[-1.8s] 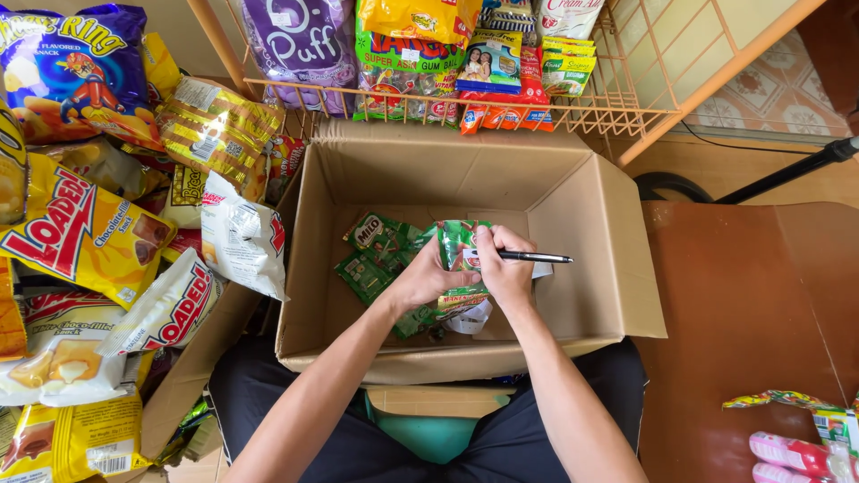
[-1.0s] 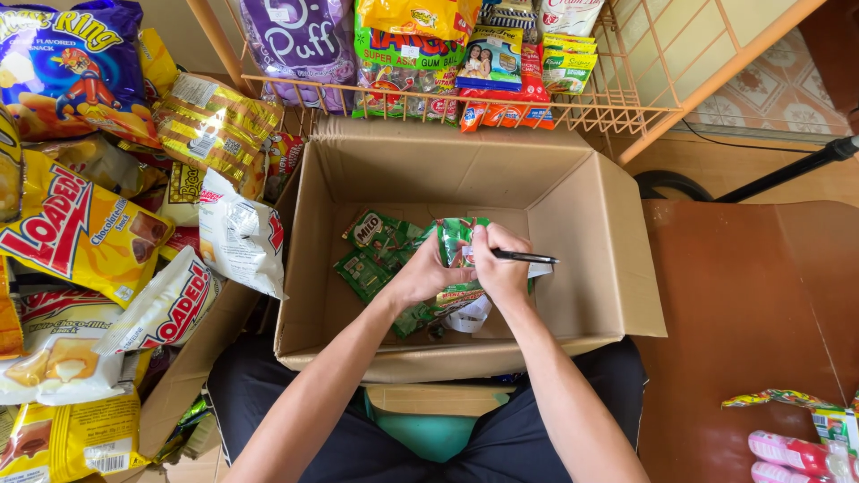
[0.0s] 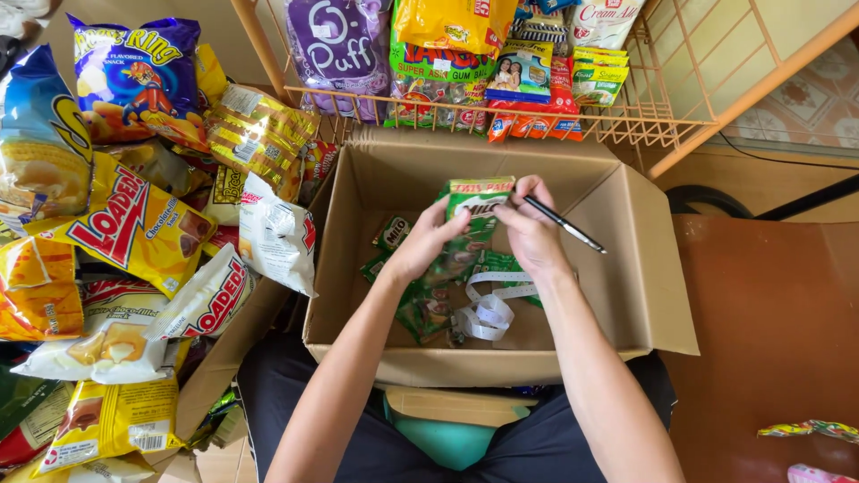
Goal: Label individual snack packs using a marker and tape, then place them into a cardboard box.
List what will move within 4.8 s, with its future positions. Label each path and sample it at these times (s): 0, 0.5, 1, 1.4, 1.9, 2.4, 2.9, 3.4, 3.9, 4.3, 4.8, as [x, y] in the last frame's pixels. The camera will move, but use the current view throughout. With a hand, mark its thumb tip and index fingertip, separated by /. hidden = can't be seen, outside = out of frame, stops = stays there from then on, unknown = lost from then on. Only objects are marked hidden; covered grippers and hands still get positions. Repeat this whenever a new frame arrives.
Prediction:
black marker pen: [561, 223] [541, 221] [500, 274] [501, 257] [541, 235] [510, 251] [504, 258] [511, 251] [501, 257] [497, 259] [510, 244]
strip of green Milo sachets: [463, 239] [441, 240] [446, 243] [446, 249] [477, 231] [465, 235] [467, 236] [471, 244] stops
left hand: [467, 212]/[477, 197] [439, 188]/[442, 190] [451, 205]/[448, 210] [452, 209]/[446, 212] [513, 223]/[491, 194] [496, 233]/[482, 214] [496, 236]/[482, 219] [506, 248]/[493, 222] [500, 245]/[492, 223] [495, 241]/[491, 222] [490, 218]/[489, 220]
right hand: [497, 210]/[521, 194] [517, 196]/[514, 207] [502, 263]/[489, 256] [500, 248]/[501, 244] [517, 223]/[542, 219] [504, 234]/[527, 226] [512, 231]/[523, 230] [515, 222]/[529, 229] [505, 232]/[507, 230] [506, 236]/[501, 230] [506, 223]/[530, 223]

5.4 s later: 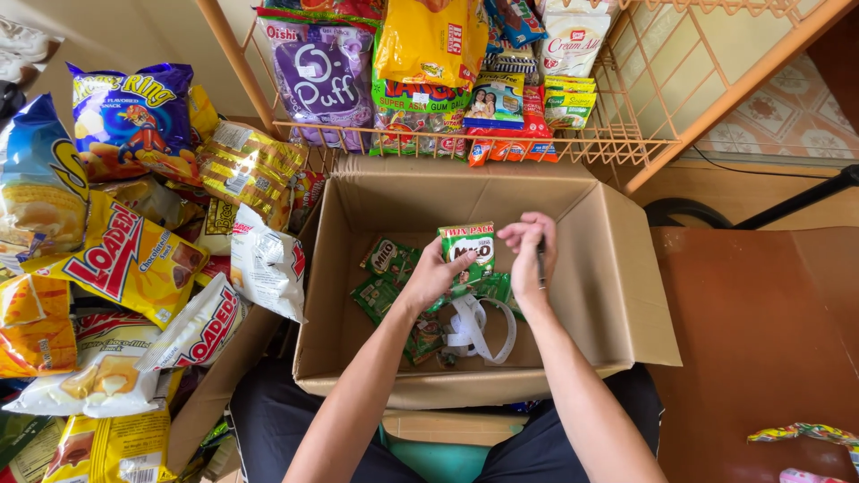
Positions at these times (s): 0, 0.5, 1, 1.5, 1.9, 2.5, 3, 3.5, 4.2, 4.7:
black marker pen: [541, 260] [522, 257] [520, 246] [525, 248] [523, 249] [534, 240] [509, 252] [509, 248] [487, 263] [475, 296]
strip of green Milo sachets: [456, 266] [452, 264] [447, 264] [450, 264] [448, 264] [455, 261] [434, 277] [413, 209] [406, 211] [413, 266]
left hand: [475, 253]/[473, 241] [480, 263]/[473, 250] [475, 263]/[470, 246] [477, 265]/[471, 246] [476, 265]/[470, 246] [480, 286]/[486, 273] [444, 234]/[447, 230] [396, 147]/[407, 132] [419, 176]/[417, 156] [421, 245]/[420, 235]
right hand: [539, 223]/[523, 218] [475, 230]/[481, 234] [480, 221]/[492, 249] [483, 223]/[494, 250] [484, 223]/[488, 247] [491, 231]/[505, 225] [467, 233]/[474, 226] [483, 220]/[471, 226] [474, 257]/[478, 259] [476, 301]/[470, 299]

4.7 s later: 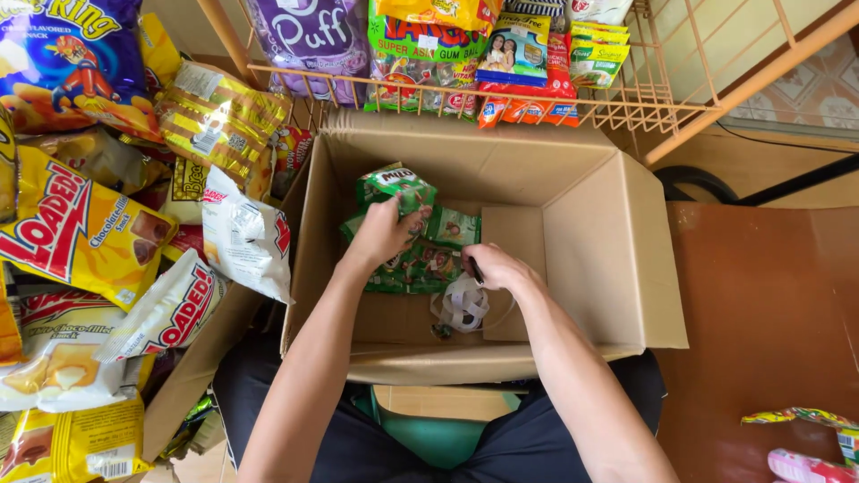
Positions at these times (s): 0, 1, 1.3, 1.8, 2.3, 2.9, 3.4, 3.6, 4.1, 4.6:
black marker pen: [475, 268] [474, 253] [476, 254] [477, 255] [487, 244] [455, 287] [478, 244] [488, 238] [527, 244] [513, 242]
strip of green Milo sachets: [412, 239] [407, 236] [410, 237] [413, 235] [418, 243] [412, 241] [421, 237] [426, 238] [429, 239] [434, 240]
left hand: [423, 216]/[420, 204] [448, 256]/[443, 243] [442, 253]/[442, 239] [442, 246]/[439, 231] [431, 221]/[431, 229] [401, 201]/[417, 211] [427, 245]/[426, 214] [433, 242]/[438, 214] [443, 224]/[448, 208] [453, 234]/[453, 216]
right hand: [475, 274]/[469, 272] [451, 245]/[453, 238] [457, 237]/[463, 229] [446, 244]/[457, 235] [476, 219]/[479, 216] [444, 261]/[439, 255] [441, 235]/[467, 220] [454, 225]/[472, 214] [509, 195]/[491, 182] [464, 213]/[471, 221]

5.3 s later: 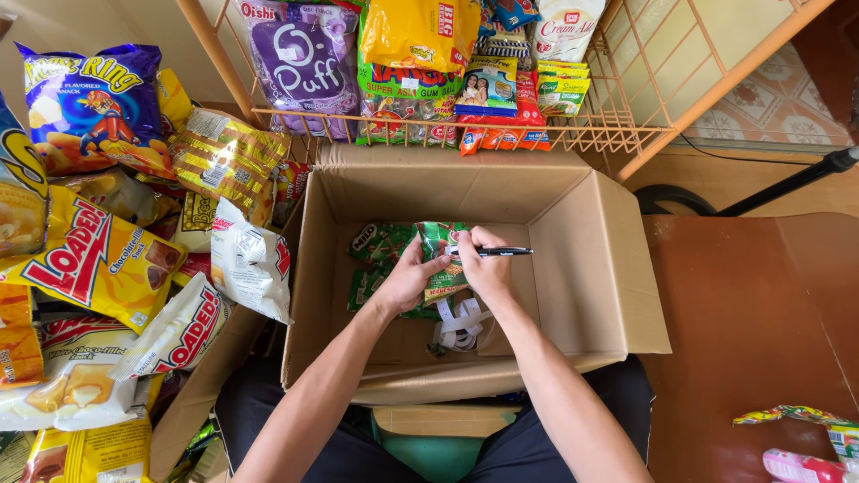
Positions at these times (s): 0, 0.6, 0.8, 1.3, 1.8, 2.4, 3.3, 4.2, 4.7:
black marker pen: [497, 251] [523, 247] [519, 243] [520, 243] [522, 235] [479, 270] [470, 251] [447, 258] [453, 252]
strip of green Milo sachets: [429, 260] [428, 259] [430, 261] [433, 255] [378, 177] [407, 269] [407, 276] [401, 265] [399, 264]
roll of white label tape: [462, 323] [462, 323] [462, 323] [462, 323] [462, 323] [454, 314] [455, 307] [448, 311] [449, 313]
left hand: [447, 258]/[445, 237] [444, 255]/[441, 231] [445, 263]/[444, 232] [421, 252]/[437, 226] [385, 96]/[389, 71] [405, 250]/[416, 234] [434, 251]/[427, 235] [431, 256]/[429, 245] [437, 260]/[432, 248]
right hand: [462, 232]/[475, 255] [485, 220]/[488, 243] [493, 213]/[482, 227] [470, 237]/[487, 220] [490, 209]/[487, 214] [478, 268]/[476, 264] [461, 237]/[474, 237] [433, 248]/[452, 245] [443, 244]/[457, 240]

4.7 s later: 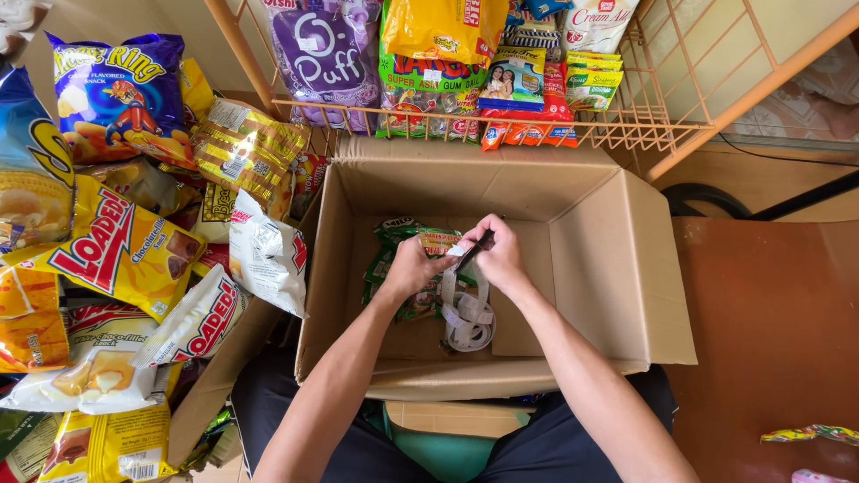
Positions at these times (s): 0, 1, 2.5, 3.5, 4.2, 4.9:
black marker pen: [472, 251] [466, 263] [518, 250] [517, 256] [519, 255] [542, 182]
strip of green Milo sachets: [416, 262] [427, 263] [441, 261] [441, 260] [441, 258] [456, 241]
left hand: [455, 258]/[450, 245] [437, 238]/[441, 226] [468, 281]/[473, 252] [463, 276]/[469, 245] [464, 278]/[471, 246] [460, 310]/[481, 263]
right hand: [463, 242]/[477, 238] [468, 249]/[466, 244] [486, 225]/[477, 223] [471, 229]/[483, 256] [475, 229]/[488, 255] [481, 196]/[498, 174]

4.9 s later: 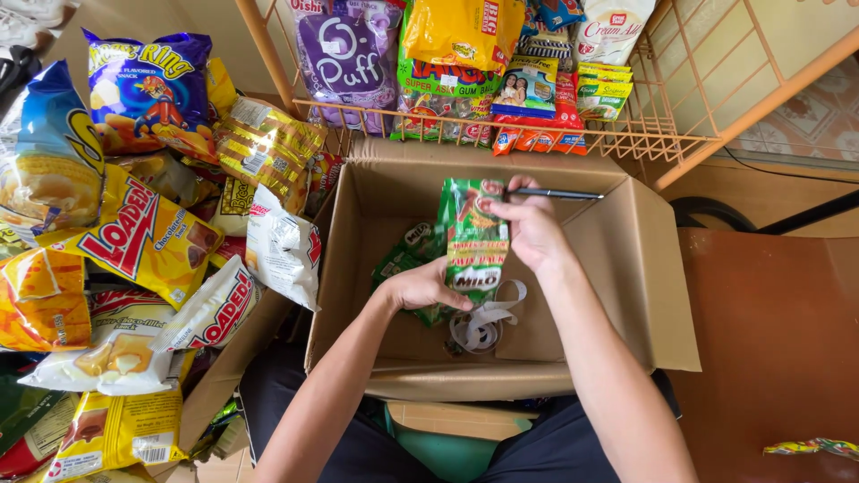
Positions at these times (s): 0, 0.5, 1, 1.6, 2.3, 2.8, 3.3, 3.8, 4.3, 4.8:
black marker pen: [553, 193] [629, 91] [582, 184] [533, 218] [534, 286] [518, 269] [506, 254] [504, 250] [486, 265] [481, 267]
strip of green Milo sachets: [468, 247] [477, 150] [455, 209] [446, 249] [444, 266] [440, 261] [433, 245] [436, 239] [430, 244] [431, 244]
roll of white label tape: [481, 325] [481, 325] [481, 325] [481, 325] [492, 323] [482, 317] [472, 306] [471, 306] [467, 313] [467, 314]
left hand: [469, 313]/[491, 269] [409, 185]/[410, 159] [388, 237]/[417, 183] [453, 211]/[462, 210] [446, 229]/[450, 231] [447, 233]/[446, 231] [469, 251]/[446, 211] [480, 258]/[452, 214] [470, 253]/[439, 223] [471, 255]/[442, 226]
right hand: [494, 204]/[511, 184] [519, 85]/[570, 44] [509, 170]/[536, 145] [497, 193]/[487, 200] [546, 286]/[545, 277] [525, 261]/[520, 255] [491, 236]/[505, 231] [492, 234]/[509, 227] [481, 243]/[492, 243] [473, 248]/[488, 248]

